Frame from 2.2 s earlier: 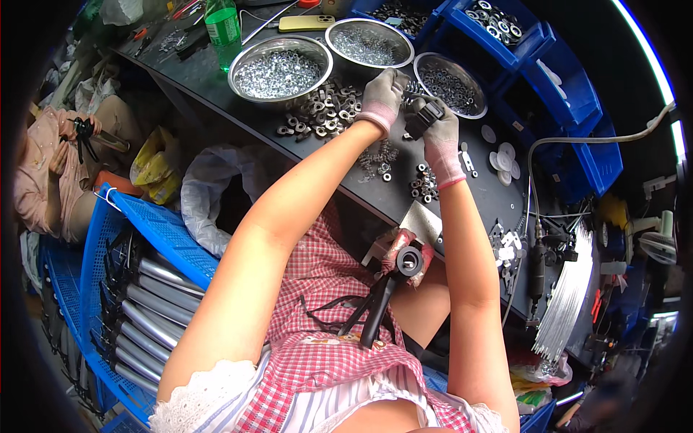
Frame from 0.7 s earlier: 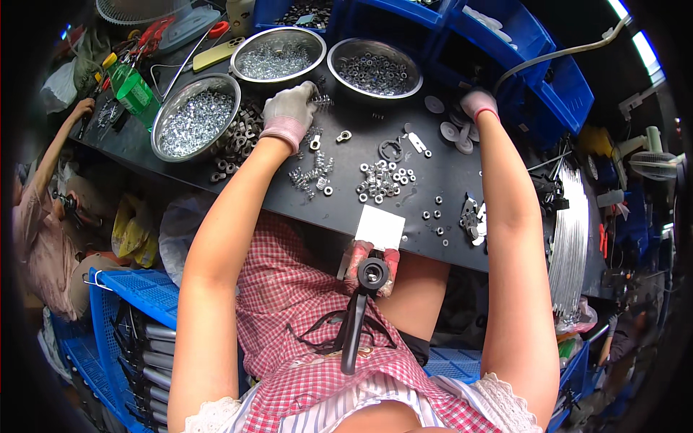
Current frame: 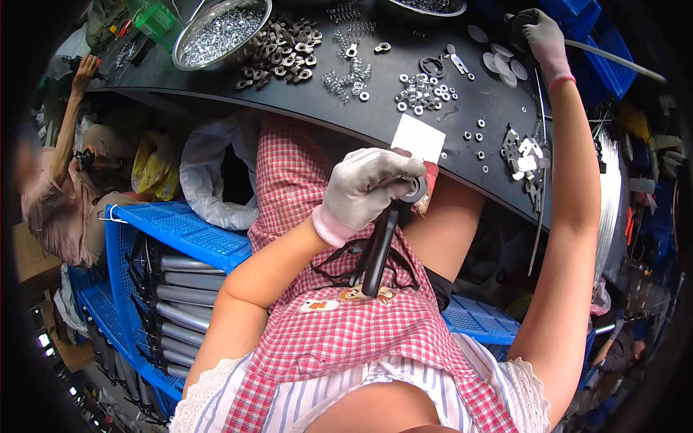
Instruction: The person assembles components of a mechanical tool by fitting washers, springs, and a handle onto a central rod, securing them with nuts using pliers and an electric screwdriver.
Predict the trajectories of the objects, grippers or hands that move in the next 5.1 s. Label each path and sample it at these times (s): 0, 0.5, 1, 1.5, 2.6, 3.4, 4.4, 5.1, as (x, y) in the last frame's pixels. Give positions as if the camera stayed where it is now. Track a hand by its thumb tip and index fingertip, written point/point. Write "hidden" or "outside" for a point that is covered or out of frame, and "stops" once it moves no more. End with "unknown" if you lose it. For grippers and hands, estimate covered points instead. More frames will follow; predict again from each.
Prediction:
black ribbed round cap: (520, 29) (482, 196) (464, 210) (466, 200) (393, 189) (390, 188) (391, 193) (394, 188)
black rubber ring: hidden (454, 163) (447, 171) (407, 184) hidden hidden hidden hidden
left hand: (411, 191)/(418, 171) (415, 202)/(429, 188) (416, 201)/(412, 175) (414, 207)/(410, 162) (398, 222)/(394, 157) (411, 225)/(380, 162) (415, 230)/(383, 165) (417, 231)/(384, 159)
right hand: (522, 25)/(516, 16) (467, 159)/(463, 157) (445, 186)/(461, 174) (460, 181)/(463, 172) (474, 186)/(474, 162) (580, 32)/(609, 43) (555, 16)/(559, 7) (551, 92)/(552, 74)

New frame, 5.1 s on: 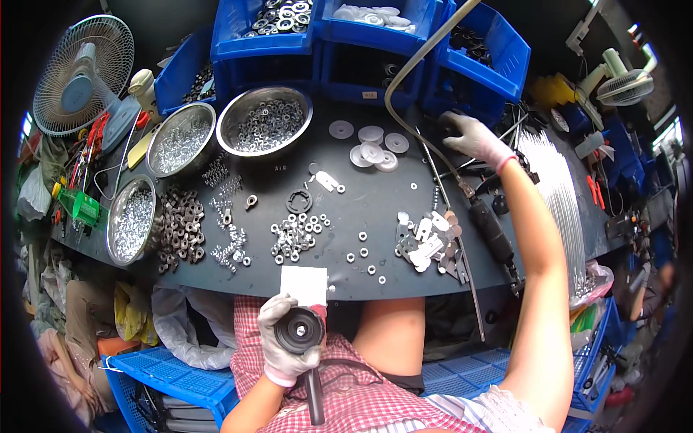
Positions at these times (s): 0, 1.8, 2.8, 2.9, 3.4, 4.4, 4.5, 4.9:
black electric screwdriver: (489, 229) (489, 229) (484, 215) (489, 213) (504, 277) (259, 372) (245, 376) (246, 371)
left hand: (331, 360)/(285, 306) (328, 328)/(293, 295) (335, 334)/(292, 297) (340, 342)/(293, 297) (341, 340)/(294, 298) (341, 337)/(297, 301) stops
right hand: (446, 139)/(441, 118) (304, 316)/(306, 304) (485, 222)/(501, 199) (486, 222)/(505, 205) (550, 253)/(523, 202) (321, 374)/(295, 335) (305, 366)/(269, 338) (311, 360)/(259, 289)

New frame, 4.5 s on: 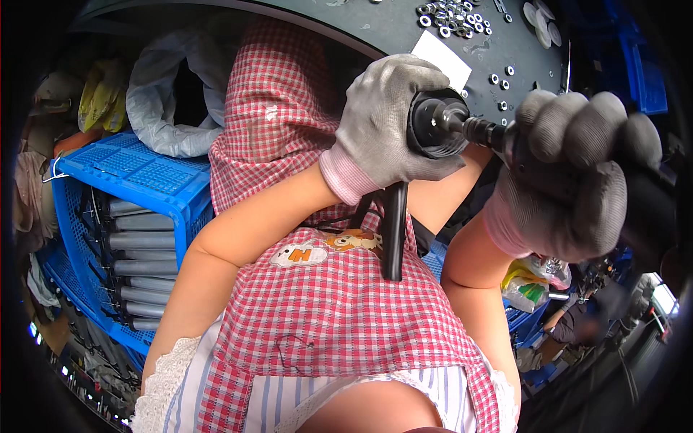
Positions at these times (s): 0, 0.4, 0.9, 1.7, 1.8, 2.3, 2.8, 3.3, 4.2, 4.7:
black ribbed round cap: (437, 123) (435, 126) (455, 128) (476, 146) stops
black electric screwdriver: (590, 179) (589, 165) (637, 176) (574, 171) stops
threaded steel rod: (432, 118) (432, 118) (432, 118) (432, 118) (424, 111) (467, 128) (482, 139) (459, 132) stops
small steel nut: hidden hidden hidden hidden hidden hidden (490, 41) (474, 136) (467, 134) (465, 137)
left hand: (442, 156)/(443, 85) (440, 156)/(441, 84) (449, 153)/(436, 79) (345, 121)/(345, 104) (351, 124)/(352, 109) (371, 122)/(371, 112) (449, 138)/(471, 116) (476, 152)/(454, 118) (475, 149)/(447, 121) (473, 147)/(452, 119)
right hand: (598, 197)/(636, 143) (616, 194)/(632, 75) (576, 141)/(606, 115) (523, 168)/(531, 140) (400, 185)/(411, 140) (364, 150)/(367, 150) (468, 34)/(475, 29) (465, 147)/(485, 134) (472, 147)/(475, 122) (467, 149)/(471, 123)

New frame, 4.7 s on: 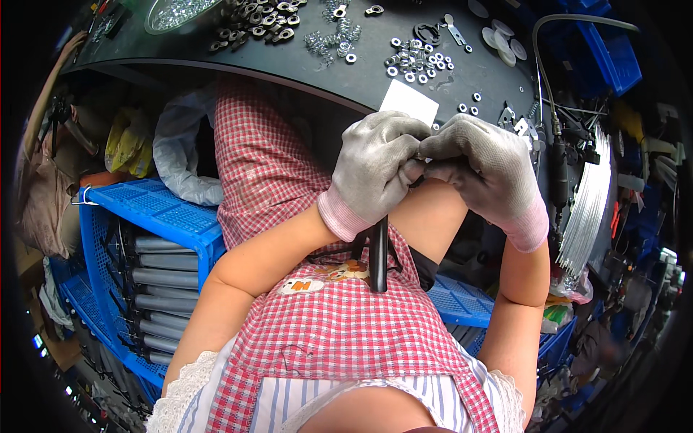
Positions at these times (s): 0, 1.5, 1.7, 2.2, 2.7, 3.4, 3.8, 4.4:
small steel washer: hidden (474, 106) (466, 114) (431, 153) (439, 153) hidden hidden hidden
left hand: (436, 167)/(419, 148) (437, 170)/(417, 161) (438, 170)/(417, 160) (437, 168)/(418, 151) (445, 166)/(425, 154) (437, 177)/(426, 129) (412, 160)/(388, 101) (447, 190)/(439, 125)
right hand: (430, 170)/(427, 146) (471, 105)/(473, 94) (429, 88)/(430, 78) (442, 146)/(430, 139) (435, 165)/(443, 134) (487, 55)/(491, 46) outside outside

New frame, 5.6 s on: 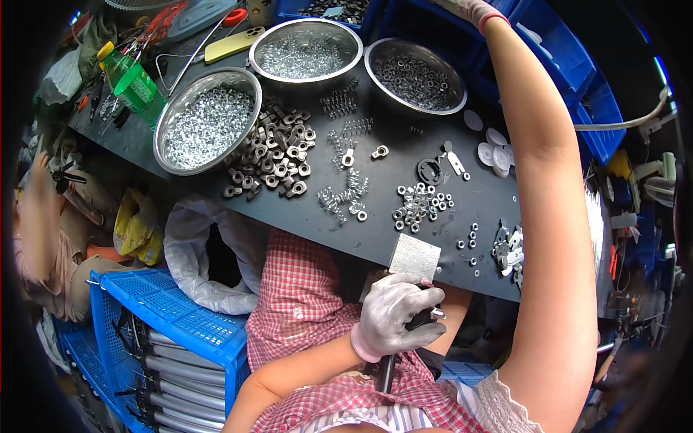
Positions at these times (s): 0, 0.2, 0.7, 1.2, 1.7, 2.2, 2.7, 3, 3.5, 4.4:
threaded steel rod: (437, 314) (435, 313) (438, 315) (433, 297) (430, 292) (426, 299) (430, 305) (443, 312) (435, 307) hidden
shiny metal disc: hidden hidden hidden hidden (471, 241) (430, 306) (430, 305) hidden hidden hidden
white plastic disc: (501, 158) (501, 158) (501, 158) (501, 158) (501, 158) (501, 158) (518, 144) (439, 305) stops
left hand: (441, 326)/(441, 293) (439, 325)/(440, 294) (444, 329)/(441, 297) (434, 304)/(432, 294) (428, 301)/(427, 286) (427, 321)/(424, 269) (444, 340)/(434, 264) (447, 357)/(424, 259) (449, 329)/(439, 283) (452, 335)/(444, 274)
right hand: outside outside outside (477, 160)/(478, 165) (487, 236)/(476, 235) (452, 306)/(456, 295) (524, 148)/(521, 141) (455, 286)/(451, 266) (431, 216)/(443, 206) (458, 324)/(450, 313)

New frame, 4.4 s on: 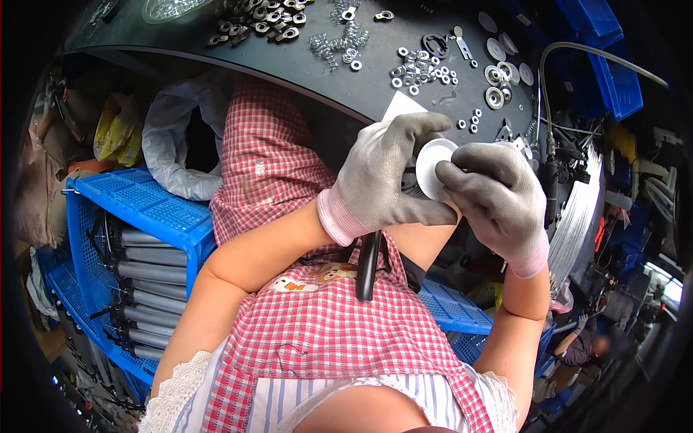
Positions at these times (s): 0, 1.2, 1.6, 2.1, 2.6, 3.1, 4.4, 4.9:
threaded steel rod: hidden (439, 160) (446, 159) (443, 163) (444, 166) (451, 153) hidden hidden
shiny metal disc: hidden hidden hidden hidden hidden (465, 151) (476, 158) (456, 174)
white plastic disc: (436, 169) (438, 161) (444, 161) (440, 162) (442, 165) (527, 125) (519, 162) (516, 162)
left hand: (446, 213)/(444, 128) (427, 168)/(421, 128) (429, 171)/(425, 128) (427, 172)/(423, 128) (434, 177)/(424, 130) (442, 154)/(445, 115) (479, 176)/(468, 131) (470, 147)/(450, 132)
right hand: (455, 196)/(450, 172) (454, 198)/(460, 123) (458, 202)/(456, 123) (476, 205)/(485, 130) (472, 197)/(494, 122) (515, 145)/(515, 96) (507, 191)/(525, 117) (499, 191)/(524, 118)

